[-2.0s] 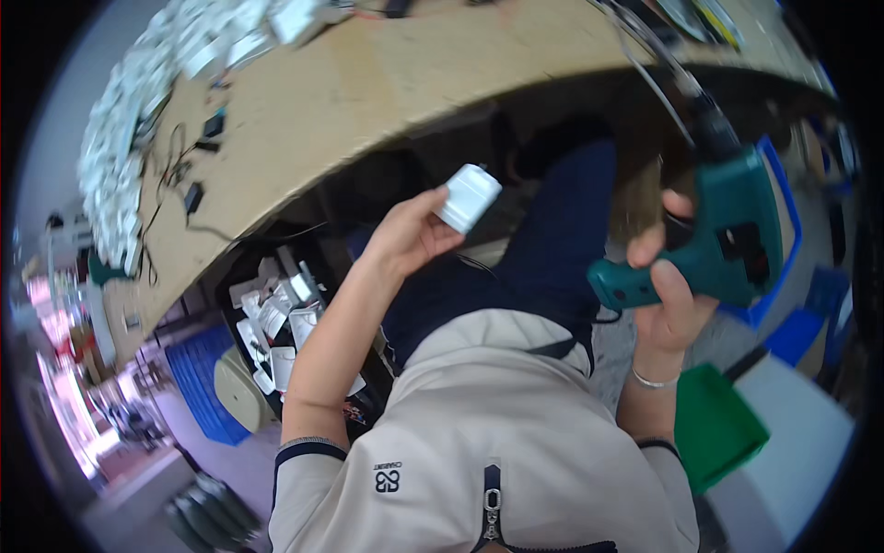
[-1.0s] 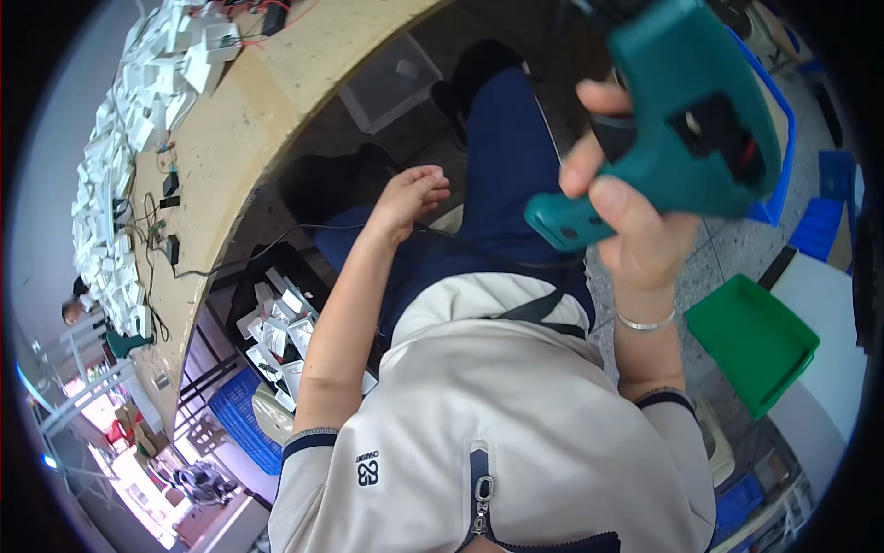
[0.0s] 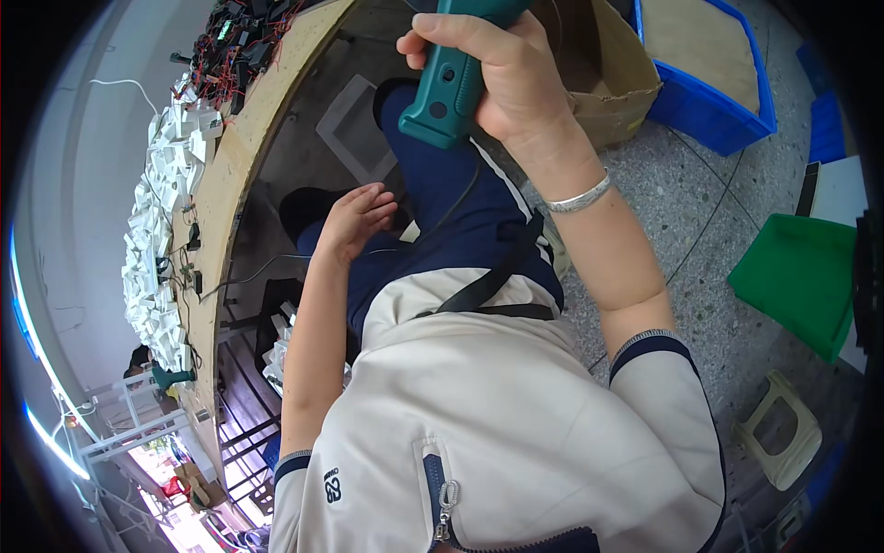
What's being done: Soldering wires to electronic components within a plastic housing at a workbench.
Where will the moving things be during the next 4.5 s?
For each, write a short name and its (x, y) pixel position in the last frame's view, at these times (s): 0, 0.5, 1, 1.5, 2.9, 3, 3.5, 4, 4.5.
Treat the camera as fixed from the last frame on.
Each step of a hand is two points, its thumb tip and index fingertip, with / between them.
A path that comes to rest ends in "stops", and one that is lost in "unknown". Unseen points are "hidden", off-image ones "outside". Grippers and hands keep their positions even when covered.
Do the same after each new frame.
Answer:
green soldering gun: (463, 35) (430, 35) (449, 44) outside (282, 7) (280, 10) (262, 33) (275, 28) (266, 35)
open white plastic housing: hidden hidden hidden hidden (216, 175) (225, 173) (246, 158) stops
left hand: (373, 187)/(381, 185) (362, 181)/(371, 180) (354, 179)/(364, 176) (404, 185)/(437, 177) (193, 196)/(203, 185) (200, 194)/(212, 182) (213, 174)/(224, 166) (171, 255)/(169, 255) (219, 171)/(210, 168)
right hand: (432, 9)/outside outside outside outside (278, 46)/(296, 20) (277, 48)/(294, 21) (261, 72)/(278, 41) (278, 64)/(291, 38) (265, 72)/(285, 43)

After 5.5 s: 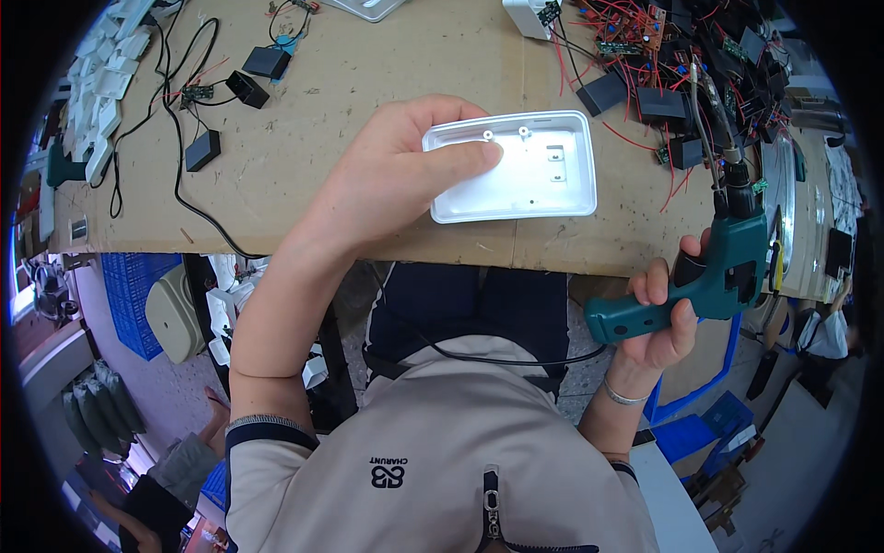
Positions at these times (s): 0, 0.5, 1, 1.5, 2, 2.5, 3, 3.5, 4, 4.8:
green soldering gun: (731, 265) (722, 262) (722, 262) (724, 260) (698, 242) (654, 224) (664, 245) (656, 216) (703, 315) (649, 356)
black capacitor with circuit board and red wires: (246, 88) (246, 88) (246, 88) (254, 92) (190, 139) (335, 176) (343, 181) (347, 190) stops
left hand: (496, 149)/(498, 142) (498, 182)/(495, 113) (170, 121)/(174, 122) (188, 78)/(188, 87) (166, 105)/(176, 80) (464, 256)/(474, 242) (478, 233)/(497, 220) (492, 221)/(495, 209) (500, 226)/(508, 216) (507, 173)/(511, 163)
right hand: (682, 304)/(704, 229) (674, 301)/(697, 233) (674, 296)/(699, 232) (673, 297)/(695, 233) (647, 292)/(667, 199) (601, 262)/(615, 175) (608, 287)/(624, 201) (605, 258)/(617, 169) (625, 349)/(649, 258) (584, 393)/(626, 334)

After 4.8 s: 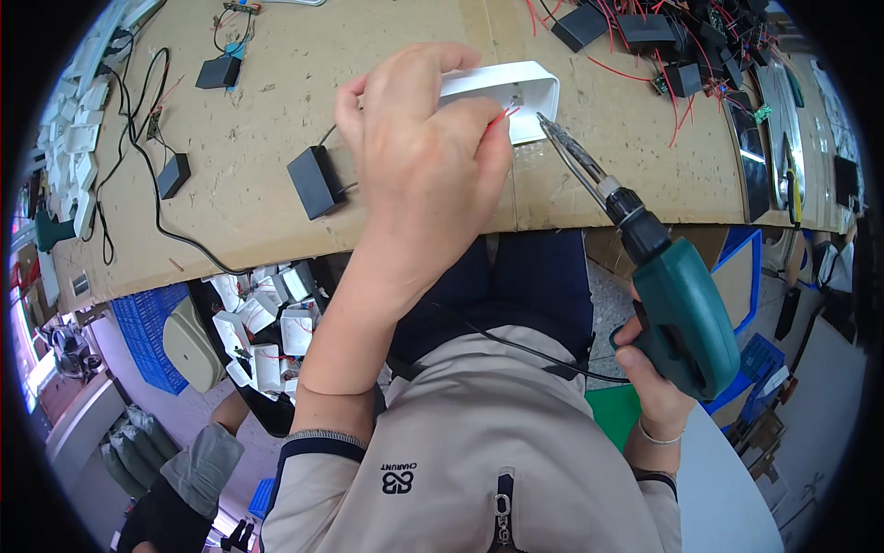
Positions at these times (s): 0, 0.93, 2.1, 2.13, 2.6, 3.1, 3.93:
green soldering gun: (680, 307) (674, 278) stops
right hand: (615, 358)/(652, 285) (614, 325)/(628, 299) (611, 320)/(647, 255) stops

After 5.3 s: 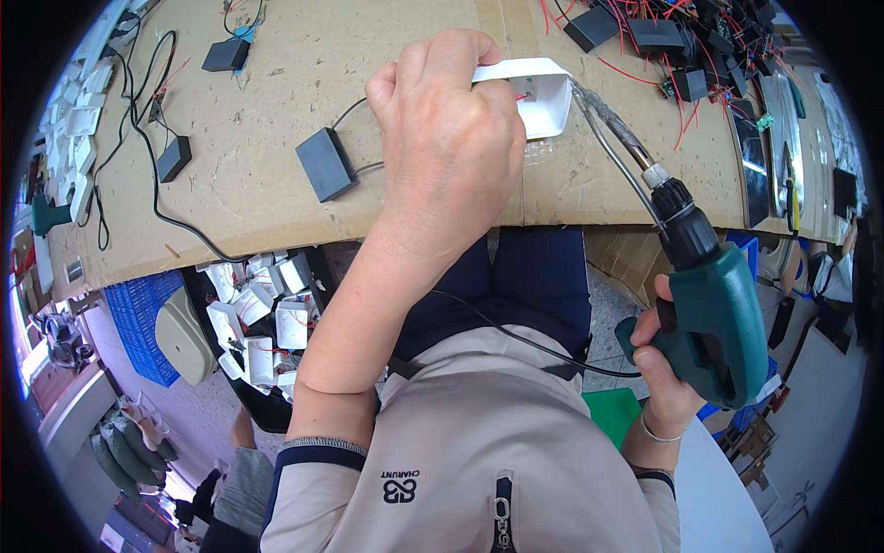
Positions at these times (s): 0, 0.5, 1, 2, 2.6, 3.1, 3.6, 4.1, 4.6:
green soldering gun: (714, 311) (717, 313) (724, 305) (677, 153) (675, 123) (674, 135) (752, 263) (703, 297) (685, 288)
open white plastic housing: hidden (519, 96) (512, 99) (492, 103) (511, 79) (511, 78) (520, 98) stops
black capacitor with circuit board and red wires: hidden (325, 164) (325, 164) (361, 164) (395, 145) (391, 151) (356, 169) stops
right hand: (632, 353)/(674, 280) (635, 355)/(679, 280) (646, 343)/(693, 267) (656, 190)/(624, 123) (657, 170)/(631, 106) (650, 180)/(630, 113) (683, 318)/(703, 219) (637, 346)/(671, 270) (623, 336)/(658, 262)

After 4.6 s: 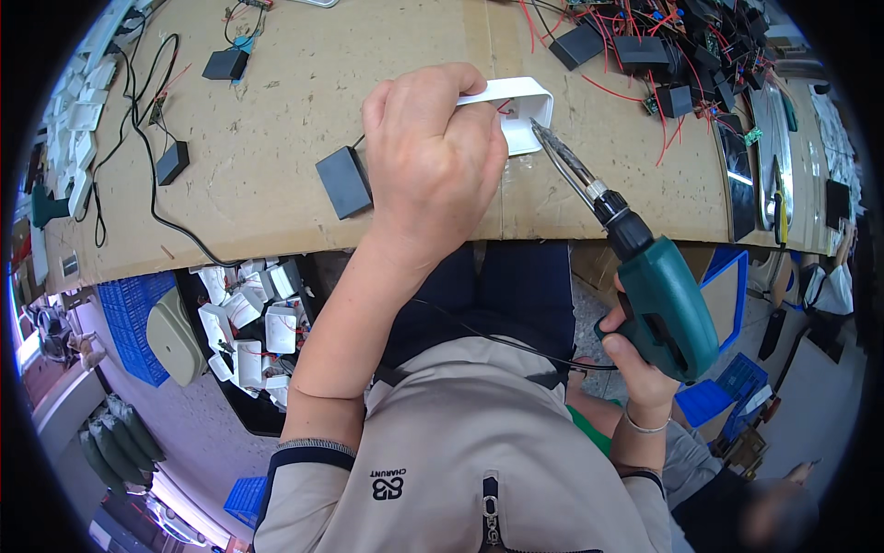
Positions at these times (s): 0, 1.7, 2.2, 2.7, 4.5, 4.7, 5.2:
green soldering gun: (663, 301) (656, 276) (656, 276) (655, 277) (651, 277) (652, 282) (639, 310)
open white plastic housing: (507, 113) (507, 113) (509, 113) (508, 112) (505, 112) (510, 110) (485, 117)
left hand: (484, 126)/(481, 121) (483, 121)/(485, 112) (480, 120)/(485, 112) (483, 121)/(485, 112) (479, 120)/(480, 112) (486, 117)/(487, 109) (461, 127)/(464, 112)
right hand: (601, 347)/(636, 276) (600, 319)/(635, 262) (599, 318)/(637, 257) (595, 320)/(634, 255) (589, 319)/(629, 256) (591, 324)/(632, 260) (582, 345)/(627, 272)

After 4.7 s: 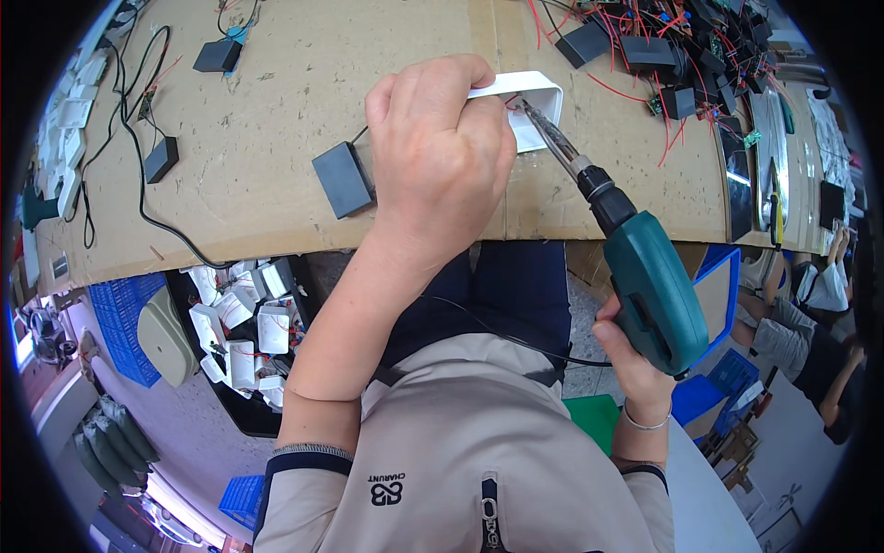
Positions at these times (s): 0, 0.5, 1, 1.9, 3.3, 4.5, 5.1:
green soldering gun: (652, 286) (639, 314) (681, 313) (650, 306) (755, 354) (735, 277) (724, 286)
open white plastic housing: (515, 109) (489, 116) (495, 114) (506, 111) (483, 111) (240, 398) hidden
black capacitor with circuit board and red wires: (343, 180) (340, 183) (341, 182) (343, 182) (343, 165) (254, 406) hidden
left hand: (490, 116)/(492, 107) (463, 125)/(468, 110) unknown
right hand: (590, 326)/(632, 263) (581, 348)/(628, 276) (602, 359)/(636, 286) (590, 337)/(625, 282) (703, 371)/(745, 315) (669, 311)/(684, 233) (664, 320)/(699, 243)

